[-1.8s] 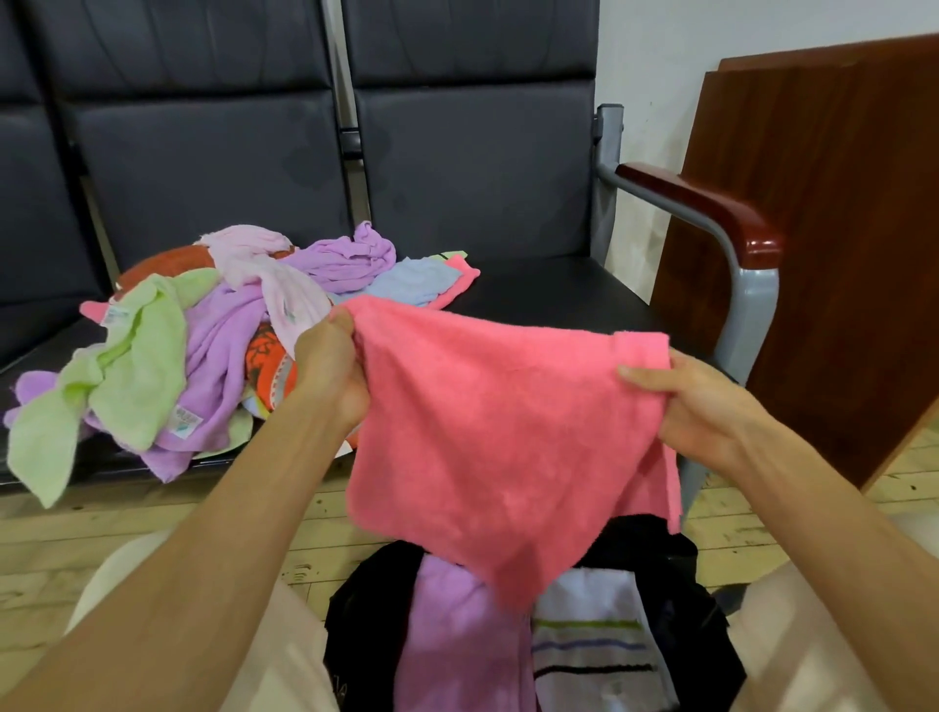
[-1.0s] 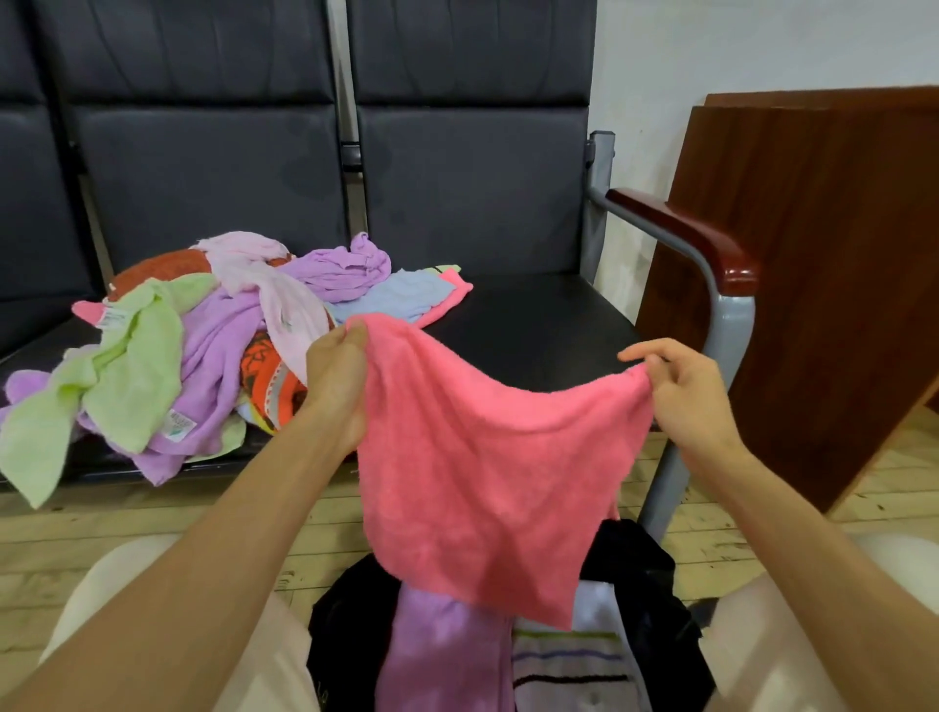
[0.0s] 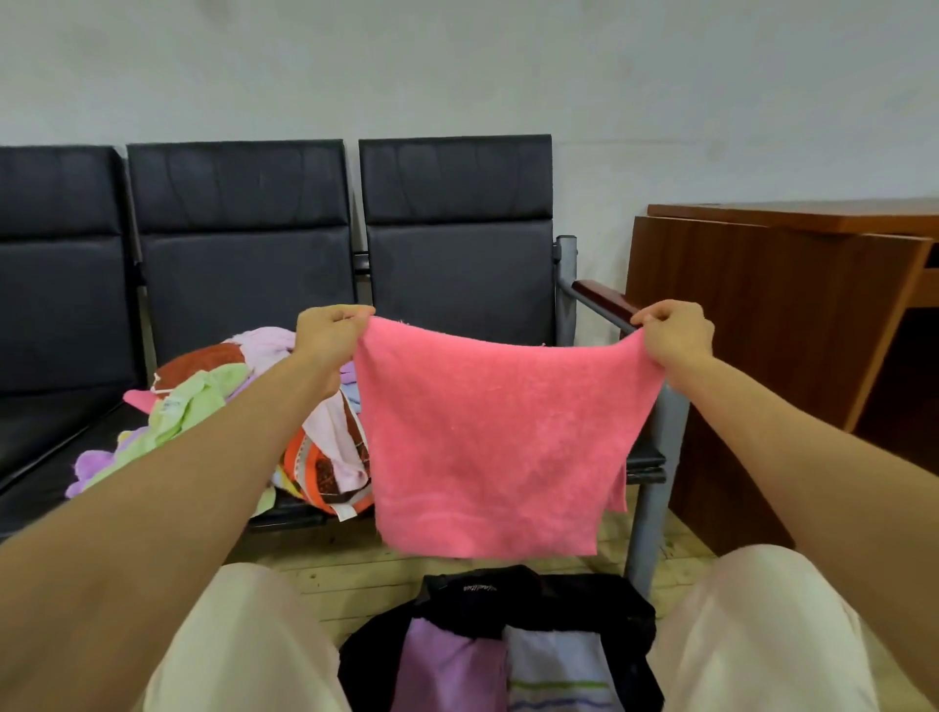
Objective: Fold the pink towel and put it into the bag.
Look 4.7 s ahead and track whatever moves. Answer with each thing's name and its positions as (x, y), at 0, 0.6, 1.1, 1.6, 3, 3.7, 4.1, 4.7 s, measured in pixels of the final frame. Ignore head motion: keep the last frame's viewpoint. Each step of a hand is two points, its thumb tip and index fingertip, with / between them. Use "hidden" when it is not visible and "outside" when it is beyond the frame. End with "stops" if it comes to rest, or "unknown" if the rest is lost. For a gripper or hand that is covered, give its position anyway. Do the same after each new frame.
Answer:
bright pink towel: (502, 443) (491, 482) (492, 439) (488, 385) (489, 435) (493, 448) (486, 441) (504, 440)
left hand: (366, 318)/(374, 313) (373, 333)/(373, 332) (376, 331)/(372, 341) (377, 308)/(386, 312) (400, 436)/(403, 437) (417, 457)/(392, 464) (402, 428)/(387, 431) (424, 414)/(429, 409)
right hand: (653, 318)/(636, 312) (604, 392)/(600, 373) (615, 326)/(606, 334) (593, 300)/(578, 302) (589, 421)/(583, 417) (588, 451)/(615, 447) (577, 420)/(578, 437) (561, 438)/(565, 437)

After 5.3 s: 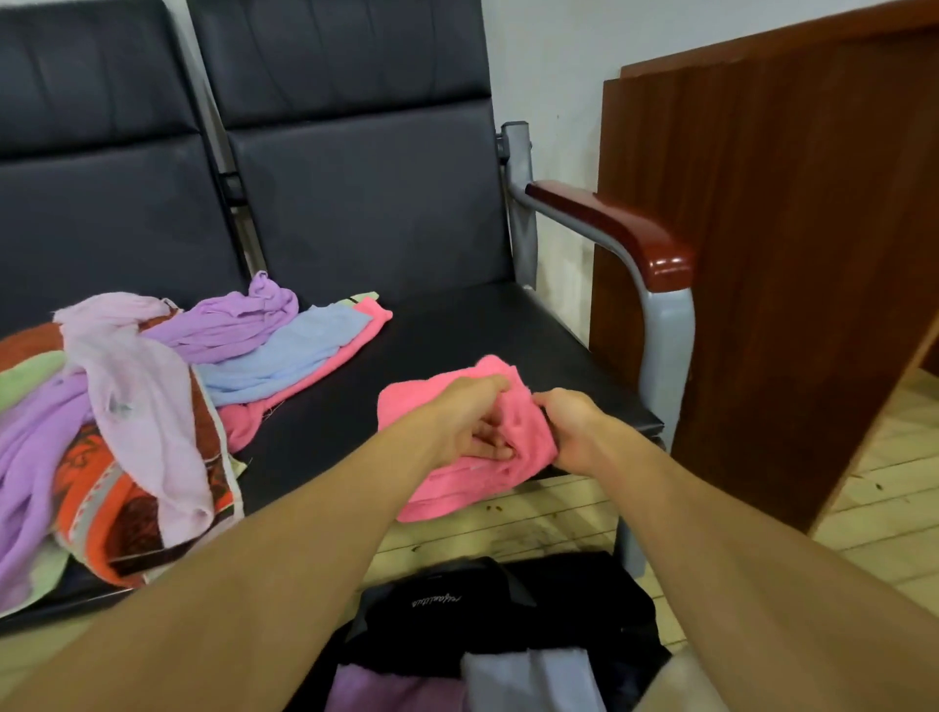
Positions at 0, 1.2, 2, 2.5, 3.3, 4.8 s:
bright pink towel: (464, 445) (345, 521) (533, 711) outside outside outside
pale pink towel: (135, 393) (135, 393) (135, 393) (135, 393) (135, 393) (323, 393)
left hand: (505, 387)/(510, 411) (355, 501)/(392, 517) (476, 687)/(475, 685) outside/(484, 708) (260, 539)/(277, 547) (286, 435)/(302, 445)
right hand: (531, 402)/(511, 413) (406, 453)/(392, 461) (590, 676)/(577, 650) outside/(607, 699) (354, 514)/(348, 504) (425, 378)/(408, 364)

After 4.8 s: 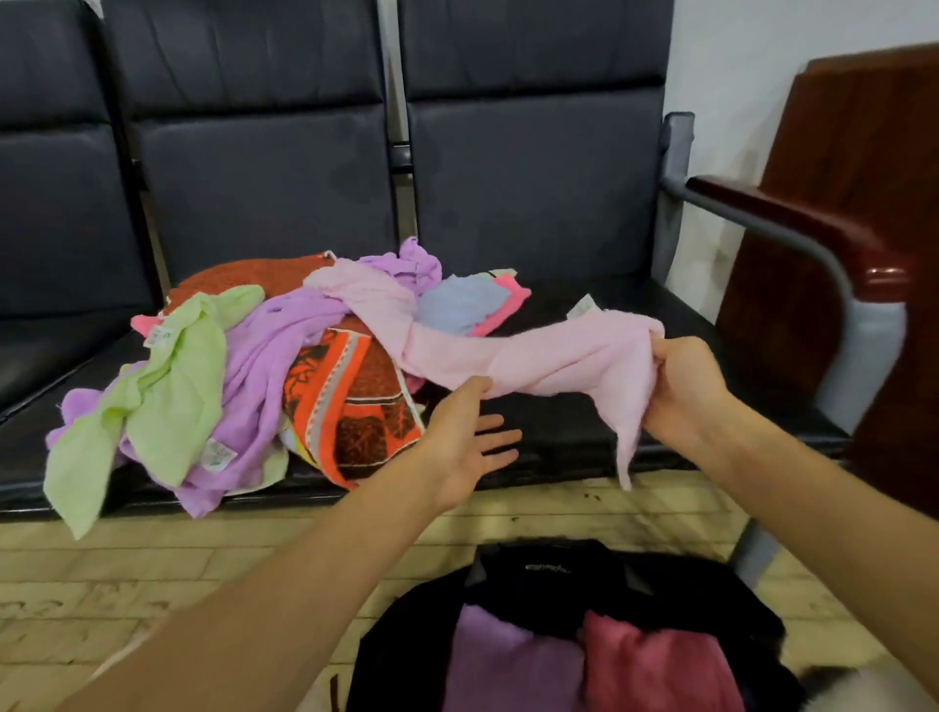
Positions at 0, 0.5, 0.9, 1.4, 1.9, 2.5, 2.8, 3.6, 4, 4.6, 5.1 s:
pale pink towel: (491, 355) (545, 419) (588, 494) (593, 465) (592, 538) (616, 541) (580, 583) (580, 534) (634, 545) (621, 552) (568, 495)
left hand: (497, 385)/(498, 397) (529, 407)/(510, 405) (598, 486)/(605, 473) (571, 472)/(589, 463) (518, 431)/(517, 423) (513, 441)/(565, 391) (428, 388)/(441, 368) (462, 405)/(453, 397) (459, 413)/(448, 411) (470, 489)/(482, 471) (394, 347)/(393, 328)
right hand: (633, 353)/(609, 338) (646, 411)/(642, 423) (631, 433)/(598, 464) (612, 426)/(605, 428) (691, 425)/(696, 421) (768, 399)/(780, 395) (770, 397)/(756, 377) (797, 373)/(775, 348) (782, 376)/(762, 359) (770, 377)/(751, 358) (760, 380)/(753, 383)

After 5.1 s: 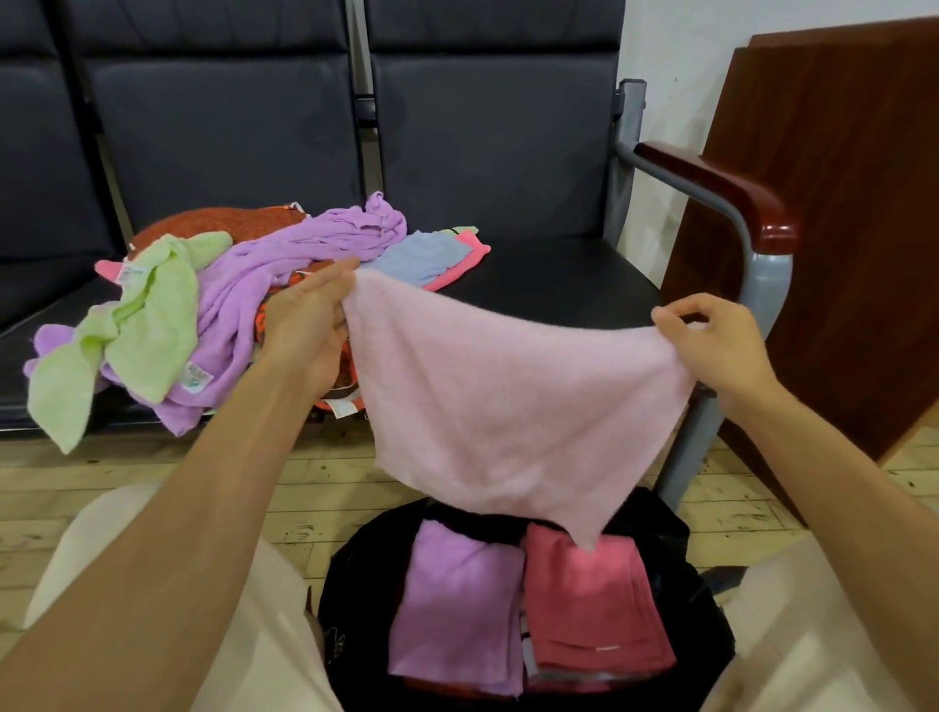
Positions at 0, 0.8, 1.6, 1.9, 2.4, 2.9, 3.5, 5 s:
pale pink towel: (506, 411) (532, 414) (525, 428) (523, 415) (552, 349) (529, 306) (528, 351) (527, 343)
left hand: (353, 274)/(352, 259) (378, 296)/(373, 287) (367, 312)/(370, 302) (370, 277)/(370, 284) (367, 180)/(378, 192) (405, 182)/(406, 193) (438, 350)/(452, 330) (418, 338)/(404, 348)
right hand: (656, 306)/(653, 311) (687, 301)/(685, 282) (669, 338)/(685, 329) (678, 326)/(691, 323) (710, 197)/(698, 208) (671, 159)/(656, 174) (608, 334)/(594, 334) (654, 345)/(650, 340)

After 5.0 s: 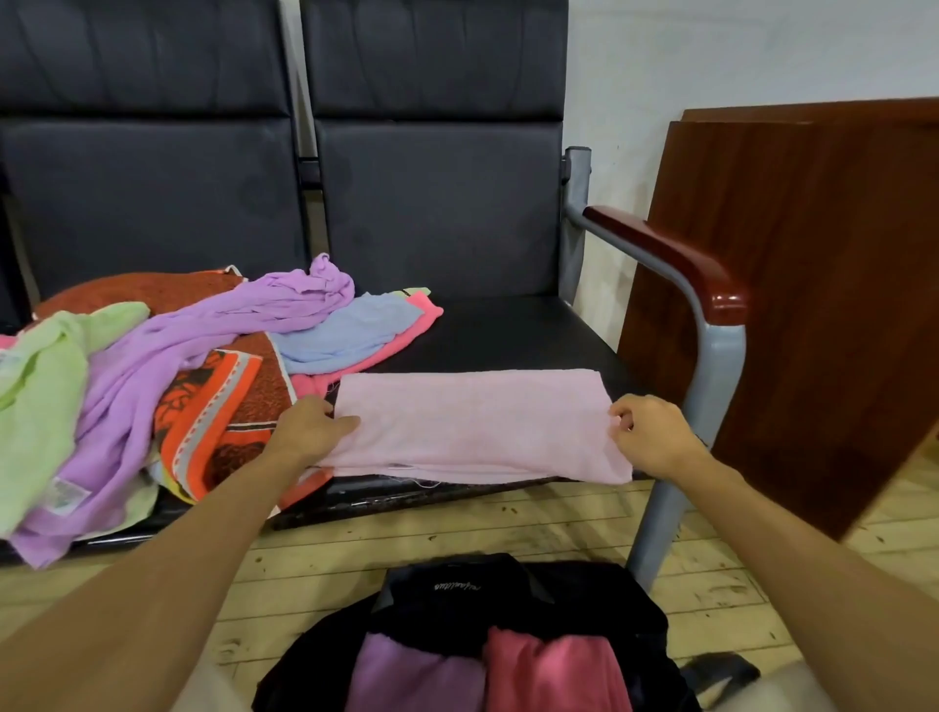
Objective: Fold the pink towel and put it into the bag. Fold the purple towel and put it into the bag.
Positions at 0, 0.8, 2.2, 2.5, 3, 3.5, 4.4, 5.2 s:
pale pink towel: (477, 426) (451, 431) (502, 437) (487, 463) (436, 546) (420, 686) outside (405, 704)
left hand: (354, 424)/(336, 438) (327, 393)/(325, 398) (431, 448)/(449, 422) (404, 476)/(429, 458) (388, 550)/(421, 558) (366, 630)/(364, 612) (373, 711)/(363, 707) (256, 448)/(283, 448)
right hand: (613, 423)/(609, 415) (549, 406)/(560, 415) (538, 404)/(538, 406) (519, 415)/(506, 410) (485, 467)/(490, 489) (467, 655)/(473, 617) outside/(479, 674) (352, 424)/(337, 416)

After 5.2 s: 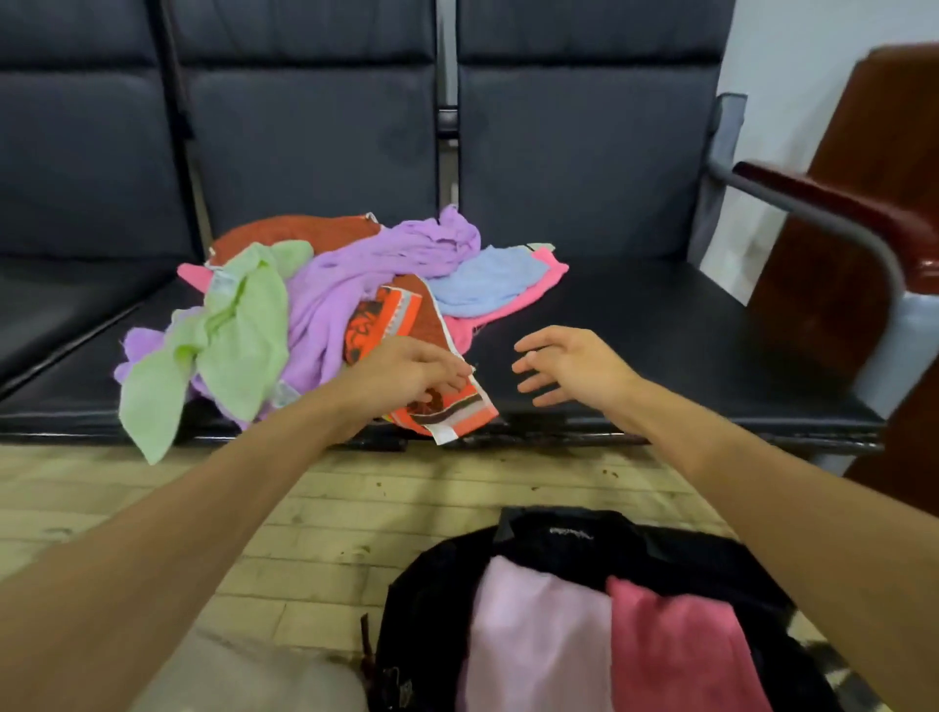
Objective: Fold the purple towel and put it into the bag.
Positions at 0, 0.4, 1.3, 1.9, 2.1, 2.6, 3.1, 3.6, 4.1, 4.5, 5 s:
purple towel: (335, 291) (335, 291) (375, 289) (577, 295) (647, 325) (673, 427) (678, 459) (682, 506) (640, 504) (681, 505) (675, 469)
left hand: (453, 370)/(474, 373) (346, 366)/(342, 347) (362, 289)/(367, 304) (496, 317)/(511, 322) (555, 332)/(561, 335) (605, 344)/(617, 356) (658, 378)/(675, 367) (632, 415)/(666, 418) (586, 331)/(594, 361) (533, 379)/(540, 401) (548, 384)/(560, 390)
right hand: (532, 358)/(515, 351) (409, 355)/(405, 351) (419, 270)/(390, 287) (607, 260)/(589, 242) (676, 303)/(649, 284) (727, 410)/(708, 416) (686, 403)/(654, 408) (698, 415)/(678, 442) (748, 440)/(719, 444) (755, 430)/(710, 389) (811, 399)/(795, 336)

